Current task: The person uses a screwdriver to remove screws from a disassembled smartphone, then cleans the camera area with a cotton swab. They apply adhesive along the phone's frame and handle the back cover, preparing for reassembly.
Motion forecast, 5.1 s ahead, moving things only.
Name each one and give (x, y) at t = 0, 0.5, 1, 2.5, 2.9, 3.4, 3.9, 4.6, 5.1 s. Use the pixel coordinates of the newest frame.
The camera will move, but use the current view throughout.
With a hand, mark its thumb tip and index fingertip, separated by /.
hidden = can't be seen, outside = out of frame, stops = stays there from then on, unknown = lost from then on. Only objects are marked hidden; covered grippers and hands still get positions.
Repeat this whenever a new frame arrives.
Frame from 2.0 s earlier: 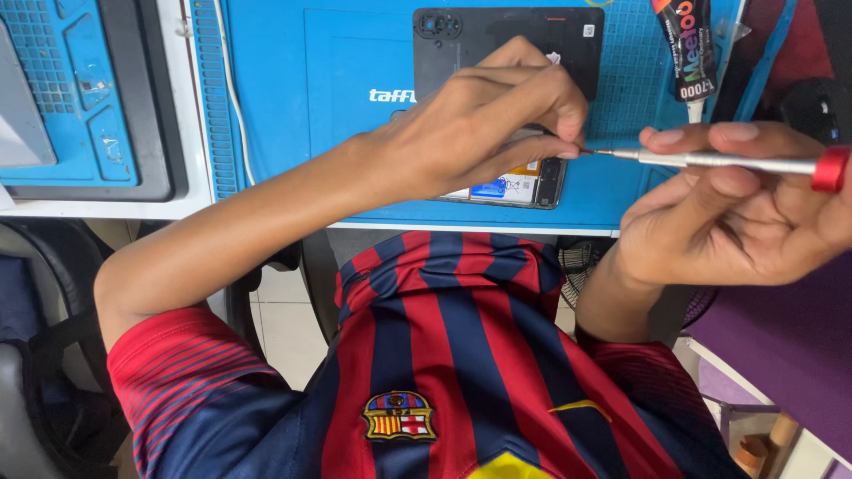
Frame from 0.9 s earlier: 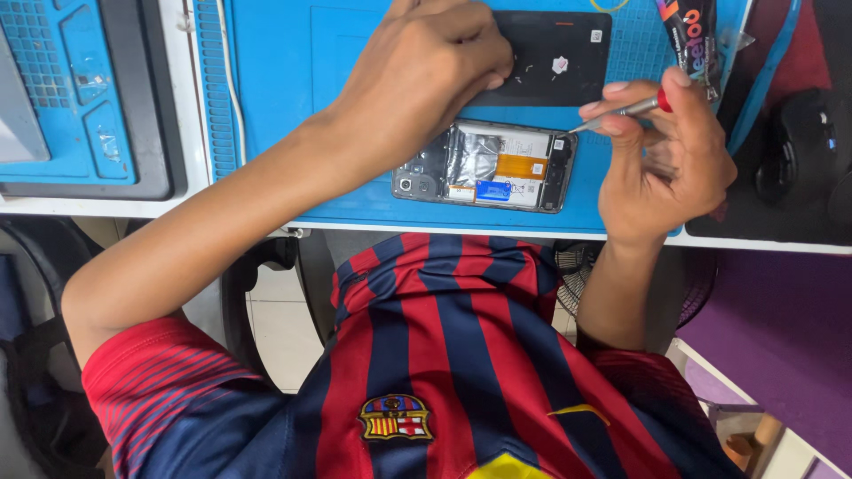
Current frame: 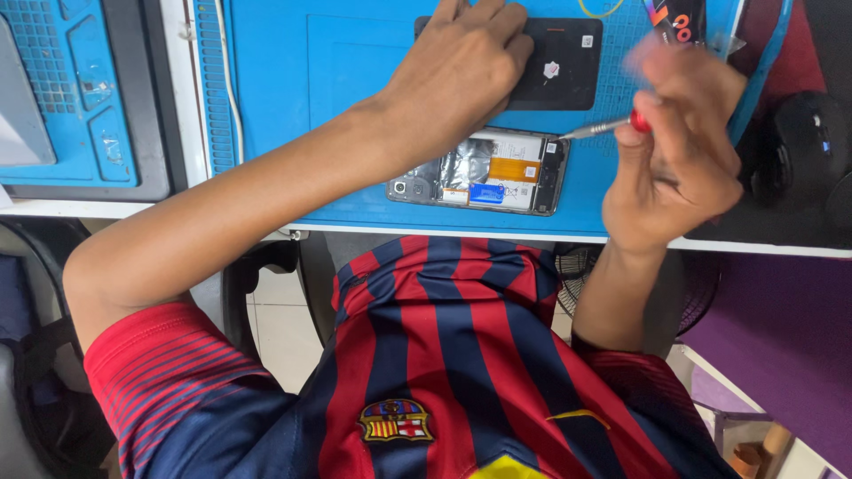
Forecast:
silver precision screwdriver with red cap: (603, 128) (599, 127) (617, 133) (628, 131) (609, 141) (623, 130) (618, 130) (671, 142) (676, 163)
left hand: (507, 74)/(505, 60) (514, 95)/(526, 62) (553, 121)/(565, 75) (506, 49)/(506, 44) (489, 61)/(498, 58) (497, 53)/(501, 45) (541, 113)/(562, 89) (555, 135)/(579, 100) (557, 140)/(581, 103)
right hand: (622, 93)/(640, 79) (601, 103)/(626, 78) (636, 123)/(690, 96) (623, 128)/(690, 91) (622, 134)/(646, 117) (643, 132)/(665, 94) (614, 142)/(651, 103) (699, 136)/(767, 117) (722, 163)/(812, 159)

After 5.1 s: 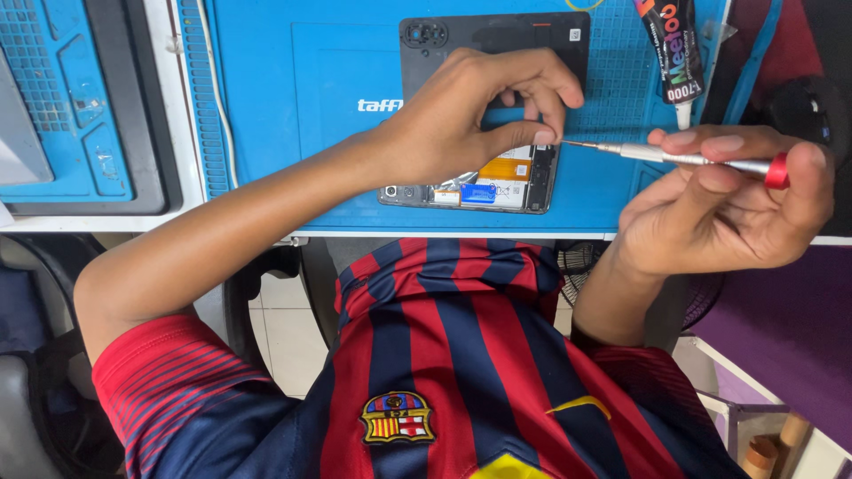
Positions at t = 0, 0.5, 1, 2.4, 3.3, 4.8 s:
silver precision screwdriver with red cap: (674, 157) (671, 156) (649, 143) (589, 161) (600, 164) (649, 162)
left hand: (550, 137)/(573, 99) (552, 147)/(569, 114) (539, 115)/(562, 92) (519, 132)/(517, 108) (548, 155)/(560, 111) (556, 161)/(567, 122)
right hand: (721, 156)/(816, 150) (712, 159)/(812, 146) (687, 123)/(752, 117) (593, 158)/(615, 136) (626, 154)/(645, 138) (695, 149)/(749, 132)

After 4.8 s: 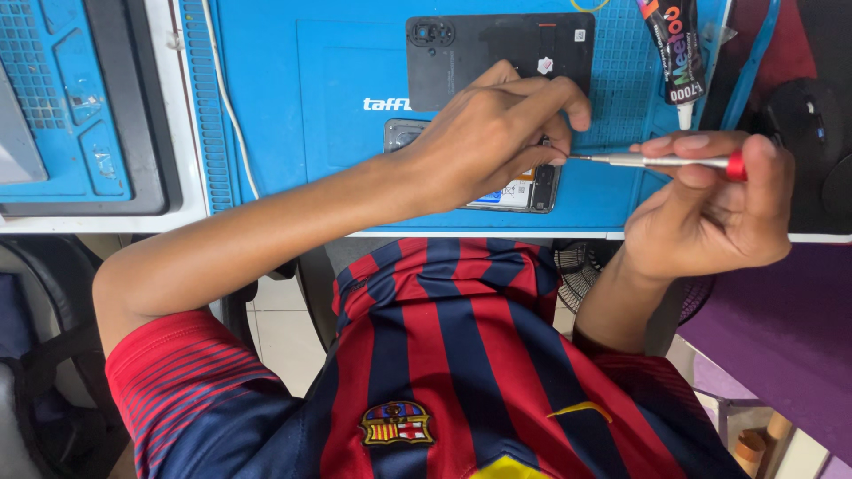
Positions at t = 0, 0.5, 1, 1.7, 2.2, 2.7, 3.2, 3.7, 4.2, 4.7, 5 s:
silver precision screwdriver with red cap: (656, 162) (618, 148) (595, 158) (590, 166) (591, 164) (593, 165) (616, 160) (679, 152) (669, 152) (667, 152) (621, 159)
left hand: (562, 161)/(575, 123) (547, 157)/(569, 124) (547, 134)/(552, 108) (512, 64)/(523, 57) (514, 70)/(512, 58) (500, 64)/(505, 60) (537, 72)/(534, 64) (567, 139)/(582, 90) (567, 151)/(585, 105) (567, 154)/(586, 112) (571, 148)/(589, 92)
right hand: (701, 149)/(757, 132) (618, 137)/(681, 103) (586, 151)/(634, 122) (599, 162)/(613, 138) (601, 151)/(619, 140) (594, 159)/(616, 138) (639, 154)/(685, 124) (732, 160)/(817, 142) (708, 145)/(795, 127) (668, 140)/(770, 107) (622, 147)/(681, 111)

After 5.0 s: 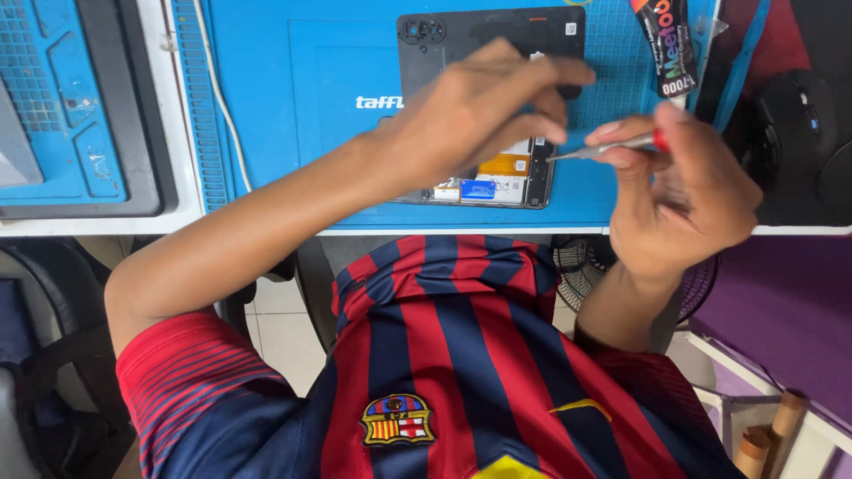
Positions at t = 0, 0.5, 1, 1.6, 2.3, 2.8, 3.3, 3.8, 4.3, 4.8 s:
silver precision screwdriver with red cap: (608, 149) (597, 166) (588, 179) (589, 182) (669, 174) (670, 169) (660, 170) (618, 184) (606, 186) (604, 188)
left hand: (559, 139)/(574, 82) (522, 38)/(525, 23) (511, 72)/(514, 58) (517, 70)/(510, 54) (554, 118)/(554, 121) (564, 128)/(567, 142) (565, 130)/(574, 139) (551, 73)/(552, 62) (548, 62)/(543, 58) (538, 60)/(541, 56)
right hand: (609, 137)/(664, 98) (590, 152)/(630, 123) (592, 167)/(606, 158) (572, 199)/(606, 173) (713, 174)/(796, 158) (716, 184)/(806, 184) (702, 175)/(778, 185) (640, 178)/(682, 153) (618, 175)/(651, 146) (614, 176)/(647, 148)

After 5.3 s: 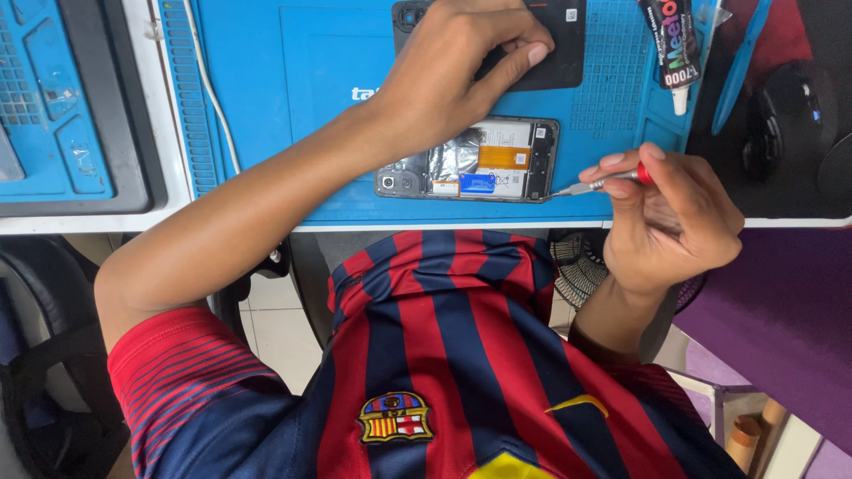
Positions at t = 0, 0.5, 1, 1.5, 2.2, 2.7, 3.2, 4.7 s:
silver precision screwdriver with red cap: (600, 184) (582, 209) (579, 215) (569, 215) (654, 189) (647, 173) stops
left hand: (541, 51)/(535, 47) (525, 73)/(528, 58) (520, 73)/(532, 65) (493, 55)/(507, 53) (546, 155)/(578, 110) (553, 163)/(584, 116) (552, 176)/(585, 128) (555, 170)/(592, 120)
right hand: (613, 172)/(646, 146) (577, 216)/(596, 201) (558, 239)/(588, 221) (541, 218)/(575, 214) (683, 182)/(750, 169) (680, 174)/(754, 160) (679, 162)/(750, 137) (674, 162)/(762, 137)

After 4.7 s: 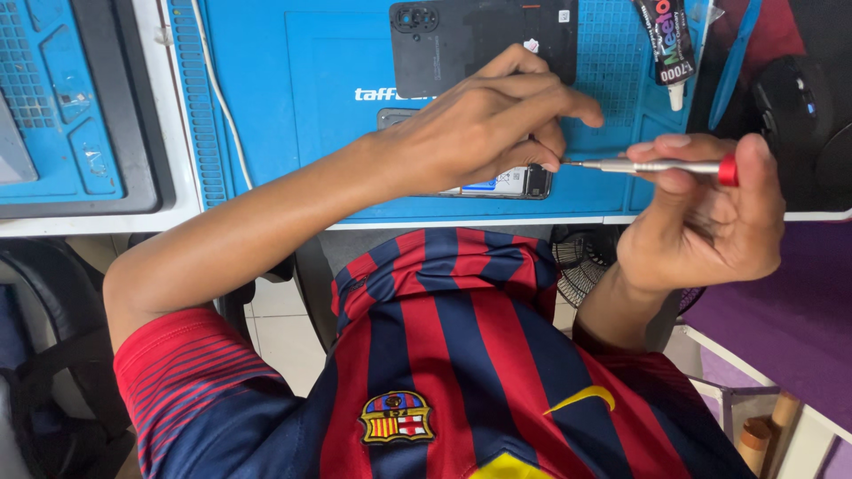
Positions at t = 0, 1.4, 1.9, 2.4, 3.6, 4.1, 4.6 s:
silver precision screwdriver with red cap: (650, 168) (574, 206) (565, 205) (582, 195) (595, 59) stops
opened smartphone with exposed battery: (473, 181) (473, 181) (473, 181) (473, 181) (455, 83) (451, 105) (438, 81)
right hand: (672, 161)/(757, 135) (566, 219)/(595, 204) (553, 203)/(578, 190) (603, 182)/(646, 147) outside unknown

